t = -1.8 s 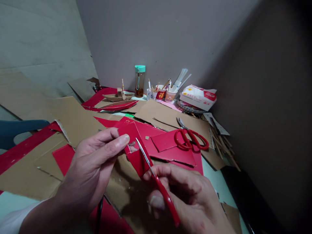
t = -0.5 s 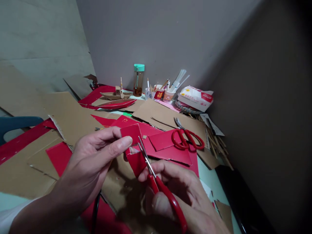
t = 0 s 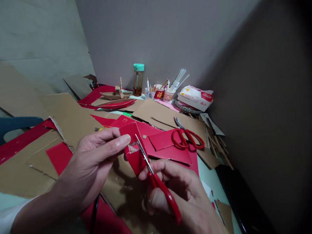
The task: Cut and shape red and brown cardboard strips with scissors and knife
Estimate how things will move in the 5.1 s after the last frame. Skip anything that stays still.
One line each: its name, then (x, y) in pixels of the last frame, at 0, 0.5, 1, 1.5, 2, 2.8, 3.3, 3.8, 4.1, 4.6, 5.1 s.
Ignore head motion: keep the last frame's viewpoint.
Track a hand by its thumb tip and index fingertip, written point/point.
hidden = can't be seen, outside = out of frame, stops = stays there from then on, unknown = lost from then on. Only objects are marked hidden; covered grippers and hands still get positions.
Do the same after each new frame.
small red-handled scissors: (156, 179) (155, 179) (155, 179) (159, 181) (163, 184) (155, 187) (159, 185) (153, 185) (154, 186) (155, 183) (156, 183)
red cardboard strip with window cutout: (133, 146) (131, 145) (130, 145) (130, 148) (130, 150) (131, 146) (134, 150) (137, 154) (137, 152) (138, 152) (139, 142)
left hand: (137, 140)/(130, 141) (137, 136)/(126, 142) (135, 136)/(127, 138) (136, 136)/(125, 140) (132, 138)/(121, 135) (136, 139)/(126, 138) unknown
right hand: (142, 198)/(137, 181) (138, 192)/(138, 182) (138, 189)/(137, 182) (146, 189)/(142, 194) (149, 197)/(149, 200) (143, 222)/(147, 179) (139, 228)/(157, 178) (146, 224)/(162, 189) (150, 211)/(163, 186) (146, 205)/(165, 186) (149, 202)/(163, 187)

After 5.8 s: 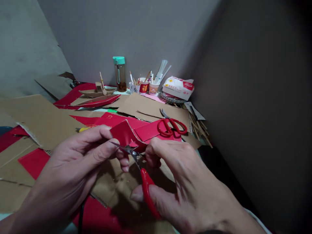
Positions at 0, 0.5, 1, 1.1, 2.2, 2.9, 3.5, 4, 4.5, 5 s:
small red-handled scissors: (142, 170) (140, 170) (140, 169) (140, 168) (147, 164) (162, 128) (171, 118) (174, 119) (175, 117) (204, 105)
red cardboard strip with window cutout: (126, 136) (127, 138) (127, 138) (127, 139) (112, 127) (121, 133) (130, 131) (124, 127) (134, 132) (135, 127)
left hand: (124, 144)/(117, 145) (126, 147)/(117, 147) (132, 153)/(119, 147) (132, 154)/(119, 147) (108, 133)/(101, 136) (107, 141)/(93, 149) (117, 132)/(108, 127) (113, 139)/(97, 136) (113, 128)/(109, 124) (128, 146)/(116, 133)
right hand: (140, 186)/(153, 176) (141, 183)/(153, 177) (143, 180)/(153, 174) (143, 179)/(152, 175) (142, 181)/(154, 167) (144, 139)/(156, 120) (162, 123)/(163, 116) (161, 123)/(164, 115) (167, 123)/(171, 116) (187, 107)/(194, 105)

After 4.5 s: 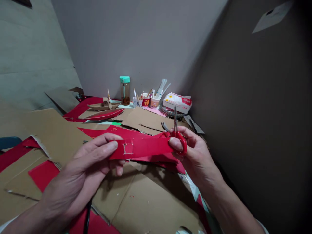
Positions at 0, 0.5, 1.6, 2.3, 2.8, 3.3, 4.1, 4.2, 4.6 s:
small red-handled scissors: (176, 135) (200, 125) (143, 173) (140, 176) (140, 180) (140, 177) (139, 179) (139, 179) (140, 177)
red cardboard strip with window cutout: (140, 148) (142, 142) (128, 147) (123, 149) (126, 151) (131, 148) stops
left hand: (124, 145)/(119, 140) (135, 161)/(124, 148) (126, 156)/(119, 148) (128, 155)/(118, 150) (130, 154)/(122, 149) (129, 157)/(118, 148) (138, 158)/(125, 150) (137, 158)/(125, 151) (135, 156)/(123, 149)
right hand: (169, 140)/(173, 132) (186, 126)/(192, 124) (145, 180)/(139, 166) (146, 182)/(138, 174) (141, 191)/(142, 192) (147, 182)/(145, 184) (134, 187)/(133, 181) (135, 186)/(134, 183) (144, 180)/(134, 178)

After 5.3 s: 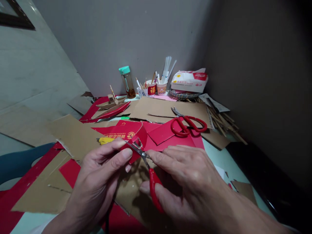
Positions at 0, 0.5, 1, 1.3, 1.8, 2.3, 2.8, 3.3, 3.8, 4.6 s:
small red-handled scissors: (150, 168) (150, 167) (151, 165) (152, 165) (153, 164) (167, 156) (181, 123) (176, 128) (169, 136) (185, 121)
red cardboard strip with window cutout: (136, 142) (136, 142) (138, 143) (137, 144) (138, 144) (131, 133) (159, 142) (156, 144) (149, 154) (161, 139)
left hand: (141, 152)/(129, 141) (142, 151)/(130, 141) (143, 153)/(130, 144) (146, 152)/(133, 147) (147, 153)/(133, 145) (129, 141)/(124, 132) (156, 161)/(147, 153) (150, 163)/(145, 168) (151, 158)/(148, 174) (161, 166)/(162, 186)
right hand: (155, 170)/(142, 165) (149, 173)/(144, 168) (154, 173)/(148, 173) (154, 172)/(149, 175) (156, 169)/(148, 171) (155, 157)/(152, 159) (163, 136)/(176, 117) (158, 142)/(179, 120) (152, 152)/(168, 126) (165, 133)/(185, 115)

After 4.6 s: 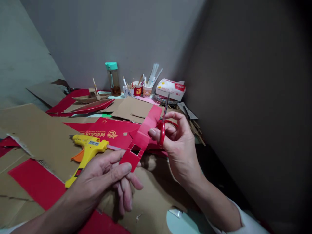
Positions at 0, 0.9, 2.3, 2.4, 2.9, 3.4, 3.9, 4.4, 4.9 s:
small red-handled scissors: (163, 124) (165, 125) (154, 133) (153, 132) (148, 140) (150, 139) (142, 146) (148, 136) (152, 128)
red cardboard strip with window cutout: (141, 138) (133, 139) (114, 128) (113, 127) (116, 132) (121, 131) (123, 137) (119, 139) (124, 138)
left hand: (139, 162)/(138, 180) (127, 146)/(125, 146) (96, 124)/(81, 105) (95, 123)/(84, 106) (94, 129)/(101, 135) (113, 139)/(95, 135) (116, 152)/(126, 151) (117, 146)/(114, 160) (124, 145)/(118, 151)
right hand: (145, 133)/(163, 119) (150, 125)/(160, 116) (141, 136)/(149, 132) (141, 137)/(148, 133) (133, 154)/(141, 140) (137, 143)/(145, 137) (126, 156)/(136, 143) (129, 148)/(141, 134) (140, 133)/(144, 125)

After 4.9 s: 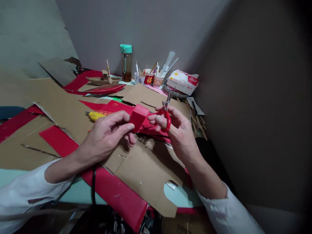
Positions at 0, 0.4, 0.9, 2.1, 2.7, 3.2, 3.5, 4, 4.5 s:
small red-handled scissors: (164, 113) (140, 184) (140, 192) (179, 46) (190, 49) hidden hidden (232, 10) (227, 10)
red cardboard strip with window cutout: (138, 118) (123, 102) (77, 68) (125, 2) (163, 50) (164, 34) (171, 28) (166, 38) (169, 36)
left hand: (138, 124)/(133, 128) (126, 110)/(118, 112) (88, 80)/(81, 85) (129, 21)/(128, 42) (148, 56)/(158, 73) (142, 66)/(144, 70) unknown
right hand: (154, 115)/(156, 110) (139, 188)/(139, 165) (148, 189)/(139, 172) (152, 58)/(163, 46) (160, 69)/(172, 31) (182, 46)/outside (173, 42)/outside (187, 18)/(225, 20) (167, 48)/outside

